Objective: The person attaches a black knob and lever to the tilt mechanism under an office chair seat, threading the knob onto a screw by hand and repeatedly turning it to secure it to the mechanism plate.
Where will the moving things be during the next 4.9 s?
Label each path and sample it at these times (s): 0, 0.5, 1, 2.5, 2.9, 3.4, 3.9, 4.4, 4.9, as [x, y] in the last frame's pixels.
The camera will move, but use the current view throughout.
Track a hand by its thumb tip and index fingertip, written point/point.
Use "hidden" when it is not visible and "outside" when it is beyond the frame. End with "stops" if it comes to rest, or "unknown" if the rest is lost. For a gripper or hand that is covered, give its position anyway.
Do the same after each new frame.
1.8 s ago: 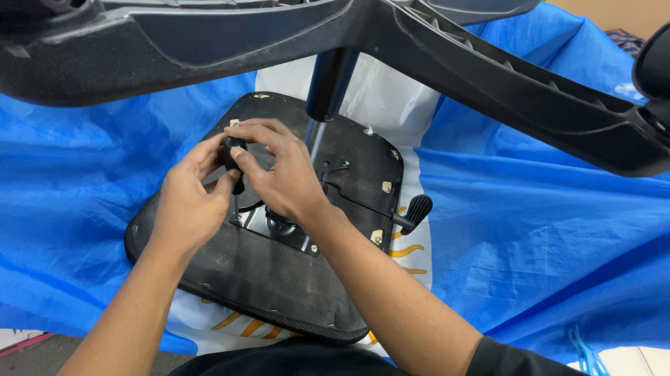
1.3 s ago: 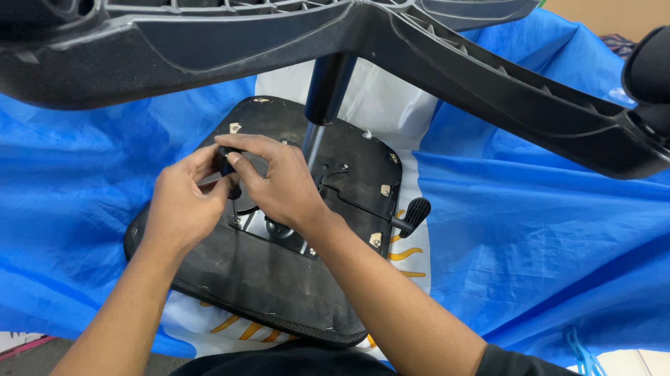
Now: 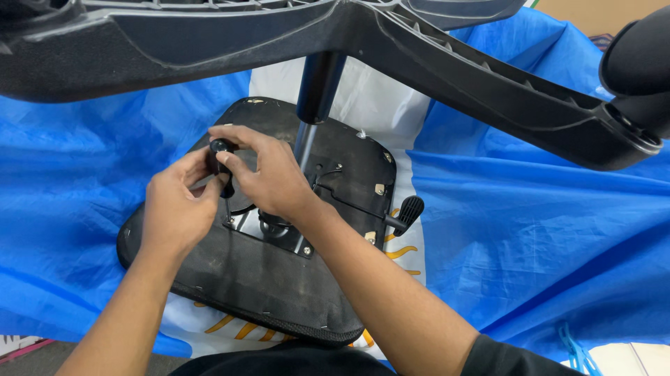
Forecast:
left hand: [223, 174]/[219, 145] [228, 175]/[217, 153] [240, 175]/[222, 159] [228, 182]/[217, 164] [233, 179]/[219, 155] [232, 180]/[218, 165] [236, 180]/[214, 169] stops
right hand: [215, 153]/[206, 125] [209, 158]/[203, 126] [273, 205]/[295, 179] [217, 166]/[212, 147] [221, 161]/[211, 134] [216, 169]/[207, 144] [220, 168]/[215, 146] [220, 165]/[214, 142] [216, 165]/[208, 140]

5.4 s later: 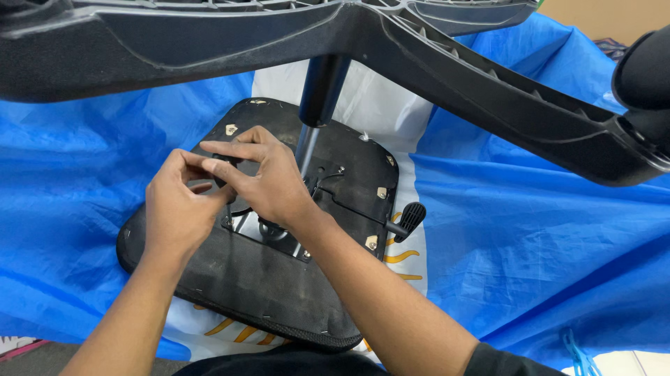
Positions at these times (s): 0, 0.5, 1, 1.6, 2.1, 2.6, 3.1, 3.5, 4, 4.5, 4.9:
black-handled screwdriver: [225, 185] [225, 185] [223, 186] [224, 182] [221, 181] [214, 183] [226, 181] [242, 178] [236, 179] stops
left hand: [232, 180]/[211, 170] [237, 179]/[215, 165] [233, 178]/[219, 159] [227, 178]/[220, 148] [226, 177]/[217, 148] [229, 172]/[214, 156] [229, 180]/[218, 159] [244, 173]/[243, 146] [248, 175]/[238, 145] [245, 174]/[231, 149] [243, 180]/[235, 148]
right hand: [211, 168]/[205, 143] [214, 168]/[206, 144] [208, 170]/[203, 142] [218, 161]/[207, 139] [215, 158]/[206, 134] [208, 167]/[198, 141] [223, 161]/[213, 137] [248, 157]/[240, 129] [238, 157]/[231, 134] [233, 165]/[223, 137] [228, 164]/[221, 134]

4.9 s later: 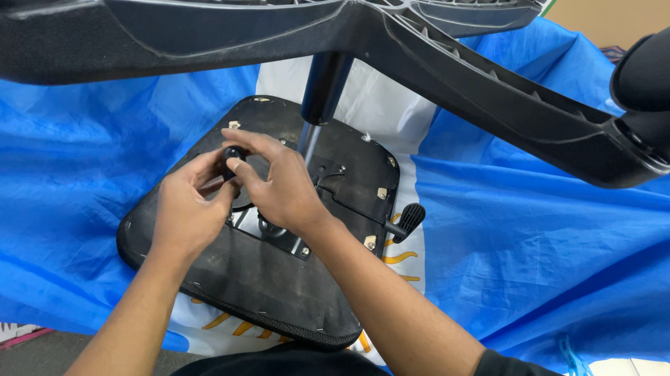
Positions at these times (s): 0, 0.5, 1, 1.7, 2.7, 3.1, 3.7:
black-handled screwdriver: [232, 180] [232, 178] [228, 180] [229, 185] [229, 188] [218, 196] [228, 196]
left hand: [243, 177]/[235, 145] [235, 177]/[229, 147] [236, 176]/[229, 145] [238, 180]/[219, 155] [234, 185]/[226, 159] [227, 189]/[216, 160] [231, 192]/[212, 176]
right hand: [228, 160]/[221, 130] [227, 155]/[219, 129] [223, 158]/[217, 130] [227, 166]/[222, 143] [231, 168]/[221, 139] [215, 175]/[203, 152] [218, 181]/[213, 159]

